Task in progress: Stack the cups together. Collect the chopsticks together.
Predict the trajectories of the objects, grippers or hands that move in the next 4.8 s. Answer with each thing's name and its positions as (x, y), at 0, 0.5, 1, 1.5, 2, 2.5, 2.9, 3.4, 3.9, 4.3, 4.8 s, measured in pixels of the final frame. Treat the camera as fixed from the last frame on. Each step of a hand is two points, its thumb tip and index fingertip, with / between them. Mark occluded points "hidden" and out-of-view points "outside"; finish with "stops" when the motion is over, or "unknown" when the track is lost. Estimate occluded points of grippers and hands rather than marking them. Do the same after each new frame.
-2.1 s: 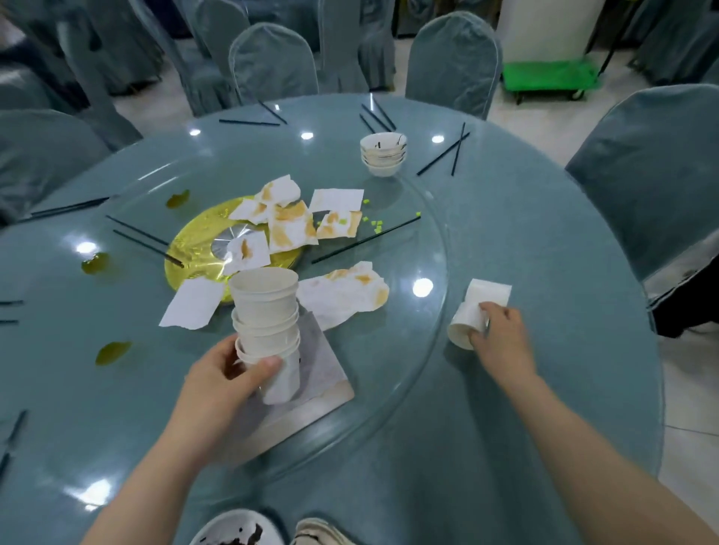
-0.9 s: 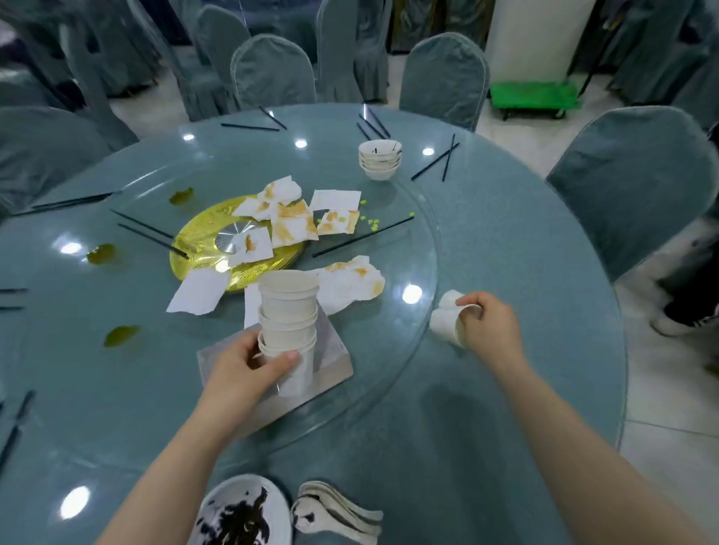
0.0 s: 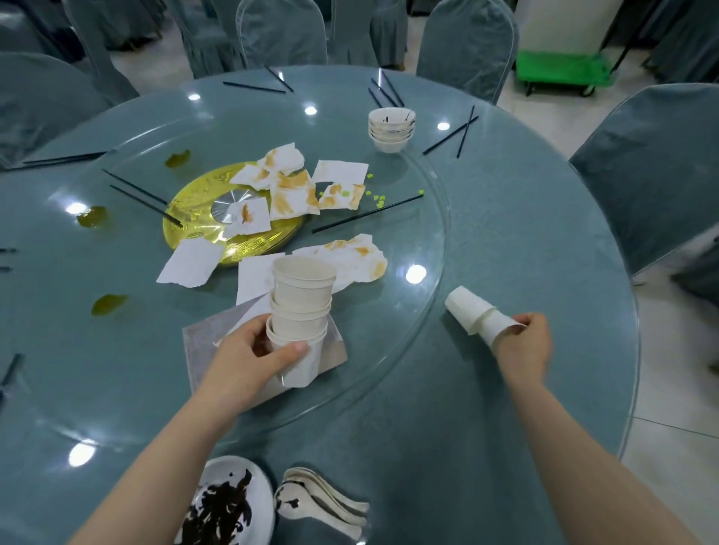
stack of white paper cups: (300, 320) (295, 313) (210, 351) (81, 429) outside outside outside outside outside stops
white paper cup: (499, 328) (460, 322) (457, 344) (302, 415) outside outside outside outside outside stops
white paper cup: (469, 308) (452, 294) (420, 342) (159, 465) outside outside hidden hidden hidden hidden hidden
left hand: (303, 344)/(296, 319) (305, 343)/(292, 319) (236, 364)/(231, 334) (161, 437)/(140, 392) (82, 532)/(58, 473) outside/(29, 524) outside/(34, 542) outside/(65, 529) outside outside outside
right hand: (509, 334)/(514, 321) (472, 308)/(463, 300) (469, 328)/(464, 320) (365, 367)/(364, 379) (125, 435)/(120, 452) (31, 486)/(39, 462) (109, 495)/(116, 482) (182, 488)/(176, 481) (223, 473)/(224, 457) (229, 470)/(237, 428) (142, 463)/(153, 435)

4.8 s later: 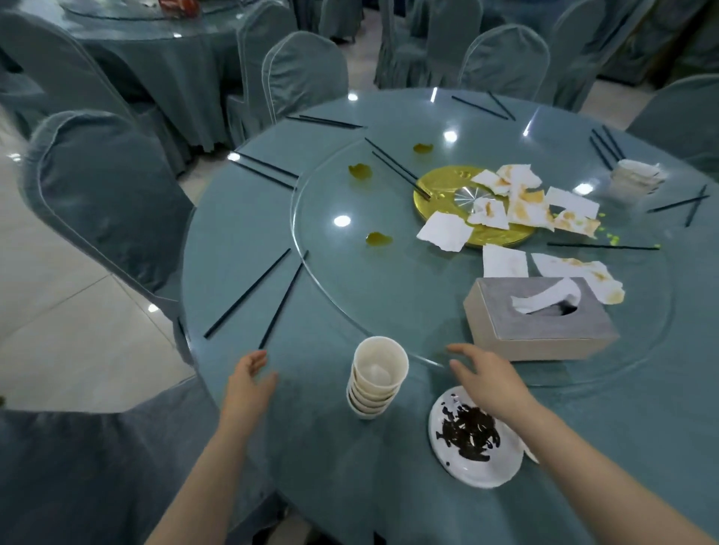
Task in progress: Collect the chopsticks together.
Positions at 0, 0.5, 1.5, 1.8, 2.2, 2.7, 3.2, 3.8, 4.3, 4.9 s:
bunch of black chopsticks: (266, 297) (287, 301) (271, 326) (232, 350) (110, 420) outside outside outside outside (51, 97)
left hand: (274, 374)/(263, 356) (274, 321)/(238, 306) (218, 370)/(230, 370) (184, 428)/(193, 418) outside outside outside outside outside outside
right hand: (451, 360)/(447, 345) (444, 337)/(444, 326) (442, 300)/(432, 292) (385, 315)/(372, 303) (114, 490)/(84, 450) outside outside outside outside (67, 117)/(64, 112)

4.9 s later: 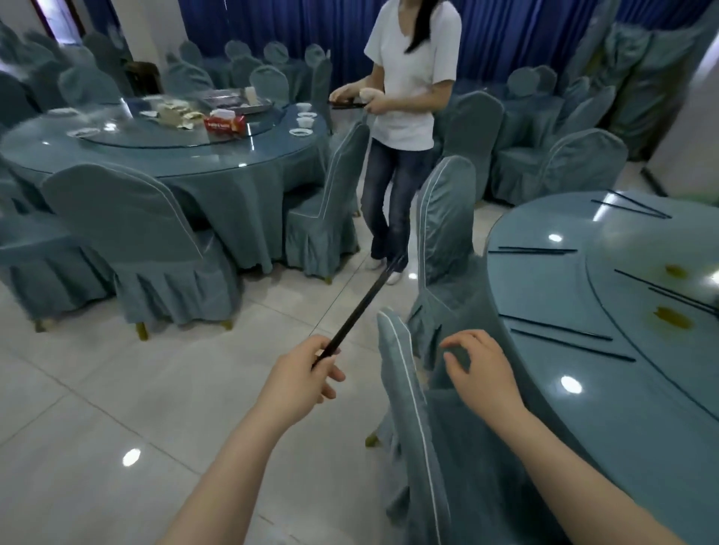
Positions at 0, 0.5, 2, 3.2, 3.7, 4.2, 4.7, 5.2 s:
bunch of black chopsticks: (355, 315) (337, 229) (524, 219) (543, 239) (547, 212) (560, 198) (567, 208) (565, 216)
pair of black chopsticks: (564, 337) (564, 337) (571, 316) (562, 316) (577, 291) (632, 273) (688, 286) (666, 281)
pair of black chopsticks: (532, 251) (532, 251) (532, 251) (525, 241) (539, 219) hidden hidden hidden
left hand: (327, 358)/(339, 354) (325, 245)/(337, 241) (497, 224)/(501, 226) (518, 243)/(510, 238) (538, 217)/(535, 220) (553, 205)/(555, 206) (560, 212)/(562, 215) (557, 220)/(559, 223)
right hand: (447, 356)/(440, 350) (434, 289)/(431, 282) (547, 326)/(562, 328) (548, 327)/(549, 328) (565, 296)/(562, 299) (613, 276)/(605, 279) (668, 289)/(663, 293) (645, 280)/(640, 290)

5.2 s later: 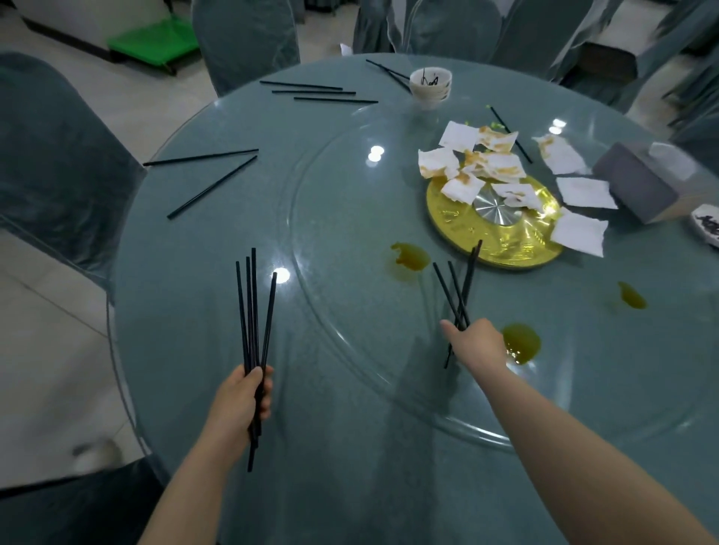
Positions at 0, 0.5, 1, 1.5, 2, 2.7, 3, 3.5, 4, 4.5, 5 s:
bunch of black chopsticks: (254, 351) (224, 369) (203, 405) (161, 447) outside outside hidden hidden outside outside outside
pair of black chopsticks: (452, 298) (452, 315) (463, 367) (340, 405) outside hidden hidden hidden hidden hidden hidden
pair of black chopsticks: (464, 301) (455, 326) (466, 374) (349, 407) outside hidden hidden hidden hidden hidden hidden
left hand: (257, 370)/(272, 375) (229, 388)/(244, 390) (210, 426)/(226, 430) (181, 464)/(193, 460) outside/(183, 526) outside unknown
right hand: (446, 322)/(465, 344) (450, 351)/(458, 367) (461, 397)/(463, 407) (352, 443)/(364, 451) outside outside unknown

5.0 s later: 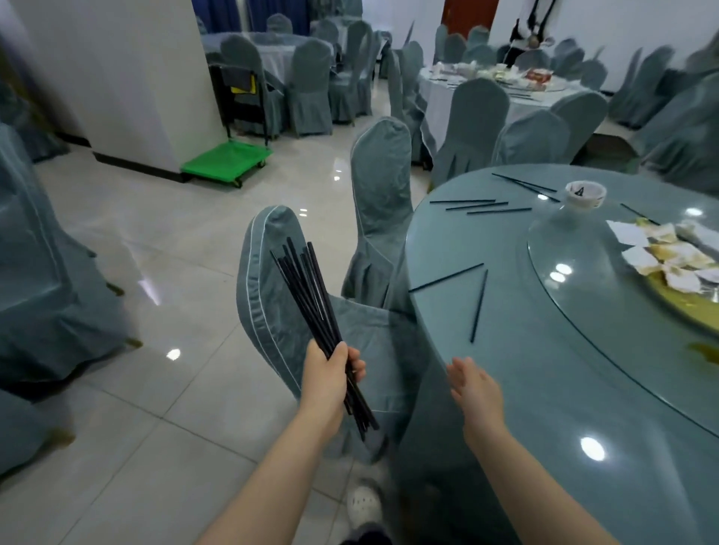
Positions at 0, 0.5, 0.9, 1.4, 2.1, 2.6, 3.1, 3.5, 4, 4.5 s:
bunch of black chopsticks: (326, 331) (330, 235) (322, 221) (280, 198) (166, 155) (221, 113) (299, 89) (355, 88) (419, 112) (423, 126)
bunch of black chopsticks: (464, 291) (467, 285) (432, 259) (405, 261) (300, 180) (333, 156) (364, 152) (390, 169) (480, 199) (478, 203)
left hand: (338, 344)/(342, 344) (338, 248)/(342, 244) (329, 233)/(332, 226) (287, 206)/(289, 201) (179, 163)/(178, 162) (229, 121)/(230, 118) (301, 97)/(302, 93) (357, 95)/(358, 93) (421, 118)/(423, 117) (425, 132)/(428, 132)
right hand: (461, 363)/(447, 368) (460, 290)/(482, 303) (440, 271)/(439, 272) (409, 269)/(413, 273) (285, 173)/(283, 177) (323, 149)/(319, 153) (359, 152)/(355, 153) (382, 170)/(384, 173) (463, 194)/(470, 210) (470, 203)/(474, 209)

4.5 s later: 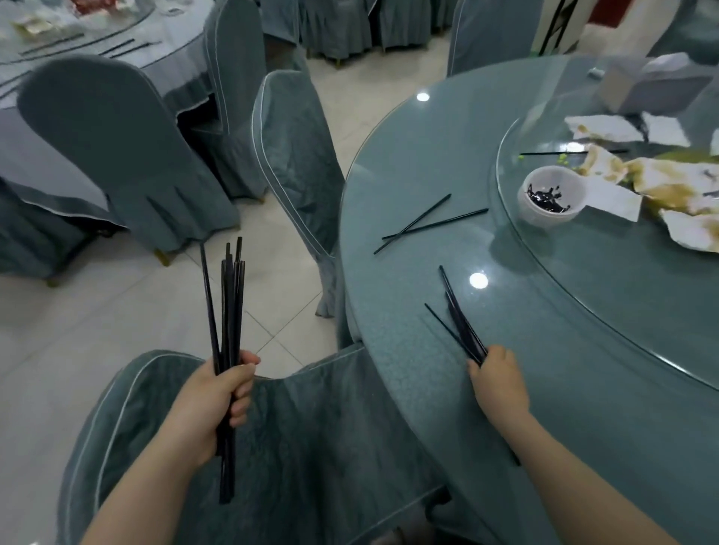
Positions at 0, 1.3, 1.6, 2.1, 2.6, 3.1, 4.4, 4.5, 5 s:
bunch of black chopsticks: (227, 362) outside outside (4, 169) (124, 104) (251, 88) (383, 74) (390, 76) (396, 95)
bunch of black chopsticks: (472, 343) (242, 363) (237, 341) (257, 224) (294, 217) (385, 240) (503, 144) (526, 143) (558, 148)
left hand: (252, 368)/(260, 362) outside outside (28, 176)/(28, 174) (139, 110)/(139, 108) (261, 96)/(262, 95) (391, 83)/(392, 79) (398, 84)/(399, 80) (403, 103)/(406, 101)
right hand: (471, 360)/(487, 362) (245, 401)/(243, 398) (236, 376)/(237, 381) (251, 247)/(255, 259) (282, 237)/(281, 244) (372, 249)/(371, 257) (495, 142)/(497, 152) (516, 141)/(518, 153) (543, 156)/(542, 164)

